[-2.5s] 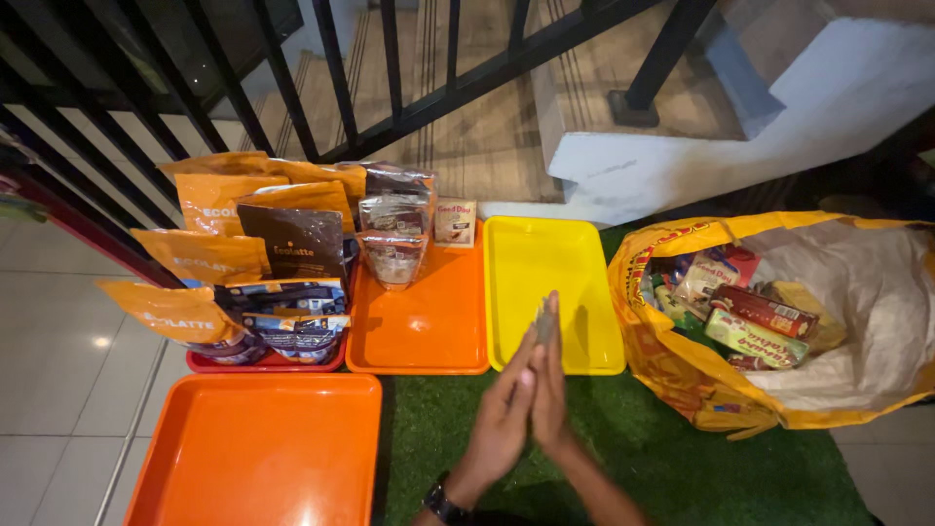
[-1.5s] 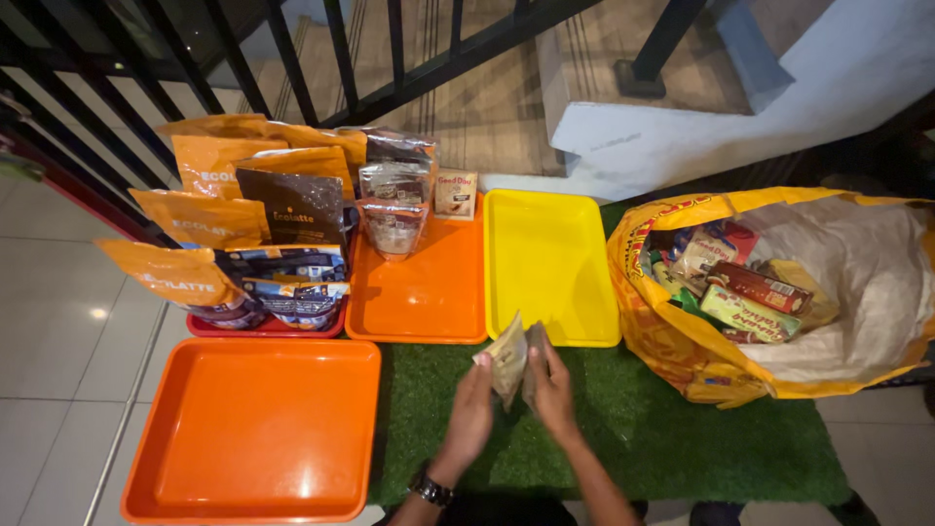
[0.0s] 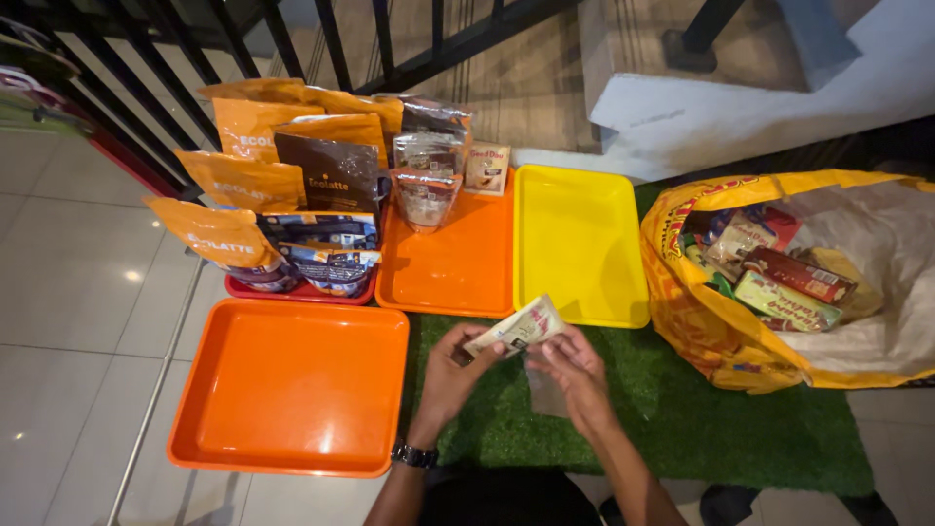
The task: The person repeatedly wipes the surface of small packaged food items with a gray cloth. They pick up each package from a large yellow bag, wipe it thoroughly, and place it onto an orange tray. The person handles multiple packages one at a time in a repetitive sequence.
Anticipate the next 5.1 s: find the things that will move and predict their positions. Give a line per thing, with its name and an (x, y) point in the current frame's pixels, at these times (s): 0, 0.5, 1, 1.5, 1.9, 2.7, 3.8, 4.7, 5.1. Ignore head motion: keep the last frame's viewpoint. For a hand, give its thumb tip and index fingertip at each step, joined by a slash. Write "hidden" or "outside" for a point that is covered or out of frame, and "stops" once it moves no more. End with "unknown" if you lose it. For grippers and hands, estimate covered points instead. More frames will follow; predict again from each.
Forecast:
cream Good Day coffee sachet: (516, 330) (509, 355) (502, 360) (524, 352) (532, 346) (564, 343) (521, 333) (476, 287) (501, 260)
left hand: (498, 347)/(495, 336) (504, 350)/(497, 341) (495, 329)/(495, 340) (502, 352)/(504, 336) (526, 354)/(526, 343) (567, 370)/(567, 361) (500, 350)/(510, 341) (457, 299)/(458, 298) (481, 267)/(483, 267)
right hand: (547, 348)/(544, 328) (528, 365)/(527, 340) (514, 382)/(503, 378) (536, 367)/(530, 359) (551, 379)/(542, 374) (578, 379)/(576, 373) (523, 368)/(523, 360) (498, 313)/(497, 309) (520, 277)/(519, 273)

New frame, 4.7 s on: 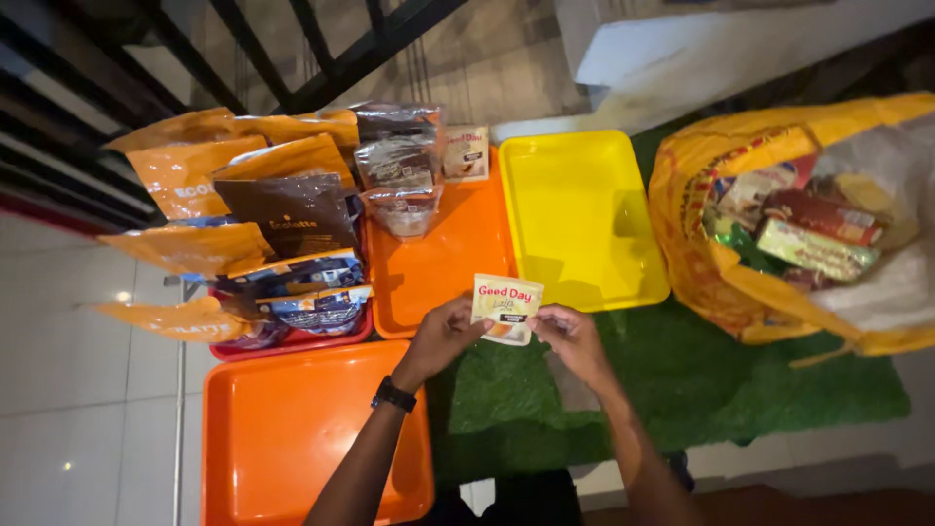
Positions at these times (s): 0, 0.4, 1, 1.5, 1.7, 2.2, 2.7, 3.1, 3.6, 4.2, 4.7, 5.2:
cream Good Day coffee sachet: (505, 308) (522, 269) (532, 200) (504, 158) (491, 153) (478, 154) (472, 148) stops
left hand: (487, 325)/(486, 320) (503, 278)/(504, 276) (482, 228)/(480, 222) (486, 259)/(462, 238) (485, 259)/(457, 239) (485, 253)/(460, 234) (485, 254)/(461, 236) (486, 254)/(461, 235) (484, 257)/(460, 235) (484, 258)/(463, 244) (485, 250)/(471, 240) (528, 352)/(526, 347)
right hand: (532, 324)/(529, 318) (547, 276)/(543, 270) (555, 208)/(549, 210) (525, 169)/(523, 173) (510, 161)/(508, 165) (492, 164)/(492, 165) (489, 153)/(488, 155) (487, 154)/(496, 148) (489, 154)/(496, 146) (507, 193)/(503, 193) (593, 323)/(587, 317) (585, 306)/(573, 301)

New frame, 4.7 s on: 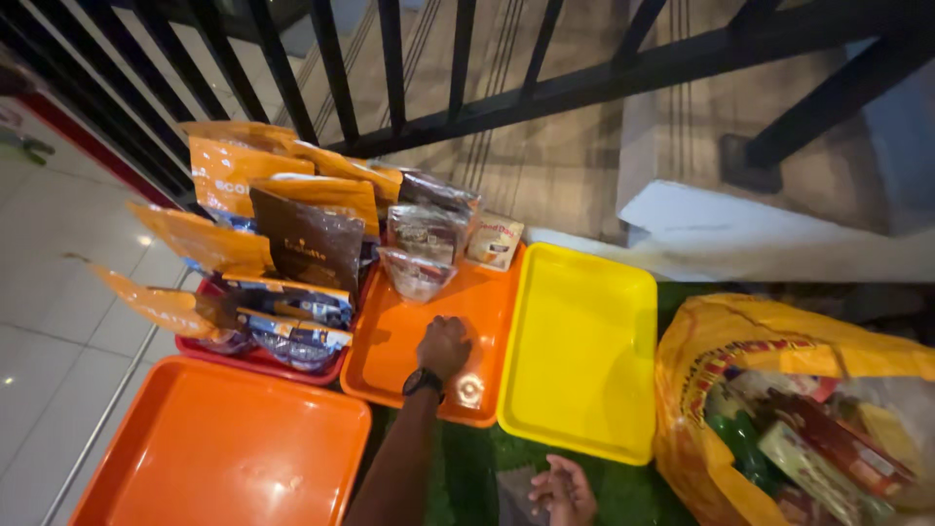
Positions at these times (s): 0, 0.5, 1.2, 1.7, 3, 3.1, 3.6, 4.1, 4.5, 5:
cream Good Day coffee sachet: (767, 389) (767, 389) (767, 389) (767, 389) (767, 389) (767, 389) (771, 363) (768, 363) (783, 369) (912, 425)
left hand: (471, 343)/(460, 328) (471, 477)/(471, 469) outside outside outside outside outside outside outside/(907, 507) (886, 524)/(897, 496)
right hand: (554, 463)/(550, 453) (546, 448)/(537, 437) outside/(548, 522) outside outside/(915, 445) (882, 430)/(875, 403) (803, 381)/(822, 352) (800, 387)/(830, 354) (827, 379)/(835, 376) outside

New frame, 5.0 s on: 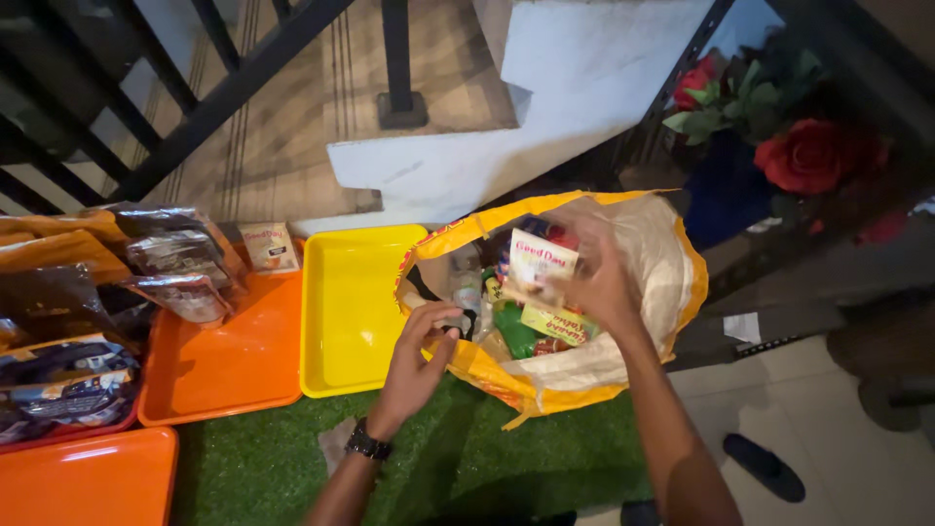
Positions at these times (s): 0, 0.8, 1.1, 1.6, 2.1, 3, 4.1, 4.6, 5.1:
gray cloth: (337, 443) (337, 443) (337, 443) (337, 443) (353, 463) (348, 478) (190, 525) (167, 523) (122, 476)
cream Good Day coffee sachet: (539, 270) (492, 406) (427, 424) (421, 492) (474, 470) (489, 476) (345, 478) (311, 427) (258, 393)
left hand: (455, 335)/(459, 314) (339, 449)/(343, 433) (307, 489)/(310, 475) (340, 482)/(323, 475) (349, 457)/(326, 463) (351, 469)/(340, 455) (227, 501)/(194, 474) outside/(181, 482) (166, 509)/(136, 445)
right hand: (544, 285)/(550, 262) (501, 448)/(494, 433) (423, 455)/(414, 448) outside/(413, 521) (470, 504)/(463, 493) (485, 512)/(478, 494) outside/(309, 485) (308, 443)/(289, 425) (242, 410)/(220, 405)

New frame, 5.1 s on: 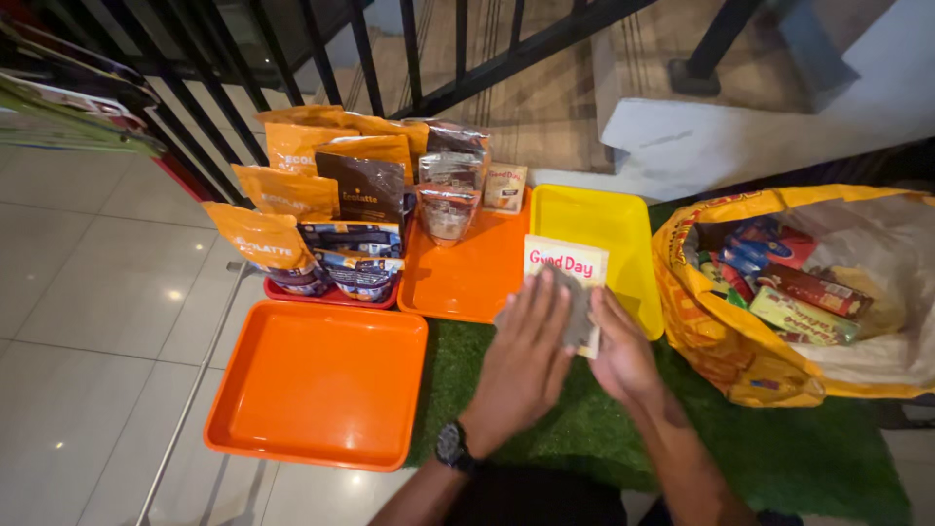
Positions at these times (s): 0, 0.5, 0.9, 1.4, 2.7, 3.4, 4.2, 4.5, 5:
gray cloth: (565, 307) (582, 289) (594, 290) (608, 296) (598, 292) (544, 319) (581, 297) (576, 284) (556, 294)
cream Good Day coffee sachet: (567, 289) (580, 278) (593, 288) (608, 312) (589, 297) (581, 331) (594, 346) (599, 336) (588, 335)
left hand: (568, 348)/(557, 289) (595, 333)/(569, 267) (622, 360)/(596, 277) (618, 365)/(605, 284) (614, 352)/(596, 282) (538, 327)/(514, 327) (592, 361)/(586, 314) (586, 341)/(586, 300) (552, 325)/(521, 298)
right hand: (600, 292)/(567, 285) (611, 290)/(589, 270) (627, 290)/(598, 276) (634, 307)/(611, 290) (620, 293)/(595, 281) (615, 317)/(587, 308) (617, 332)/(595, 316) (617, 315)/(594, 307) (594, 326)/(584, 308)

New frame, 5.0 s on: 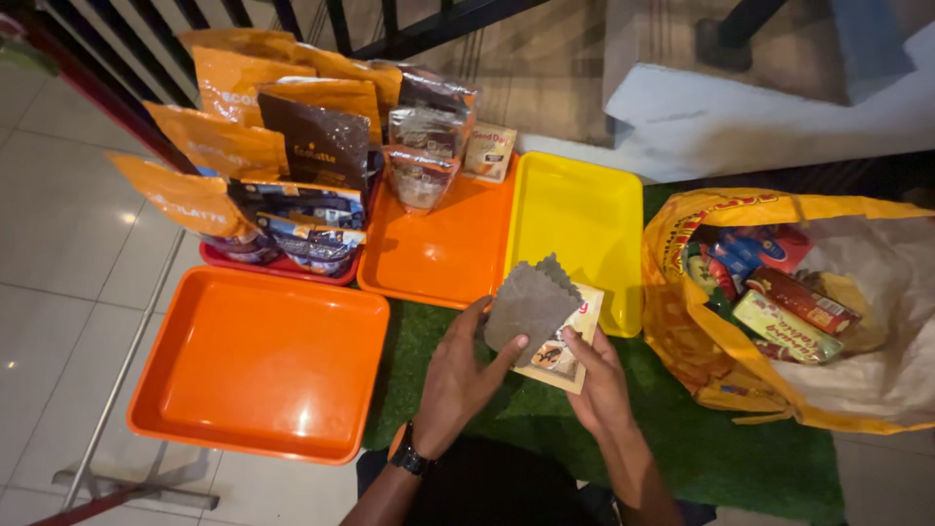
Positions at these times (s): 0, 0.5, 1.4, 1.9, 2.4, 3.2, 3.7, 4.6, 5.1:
gray cloth: (532, 308) (524, 307) (541, 293) (549, 290) (553, 291) (554, 326) (561, 323) (564, 271) (546, 259)
cream Good Day coffee sachet: (562, 339) (547, 339) (576, 329) (569, 334) (571, 336) (562, 341) (556, 349) (582, 289) (568, 303)
left hand: (524, 338)/(492, 300) (500, 334)/(496, 300) (561, 359)/(567, 347) (554, 348)/(560, 304) (552, 330)/(571, 311) (560, 320)/(556, 292) (573, 302)/(587, 260) (575, 331)/(586, 274) (557, 320)/(557, 257)
right hand: (570, 331)/(562, 307) (559, 333)/(551, 308) (573, 335)/(570, 307) (573, 331)/(568, 310) (574, 329)/(569, 308) (587, 325)/(572, 308) (574, 332)/(561, 307) (600, 306)/(575, 280) (590, 300)/(560, 273)

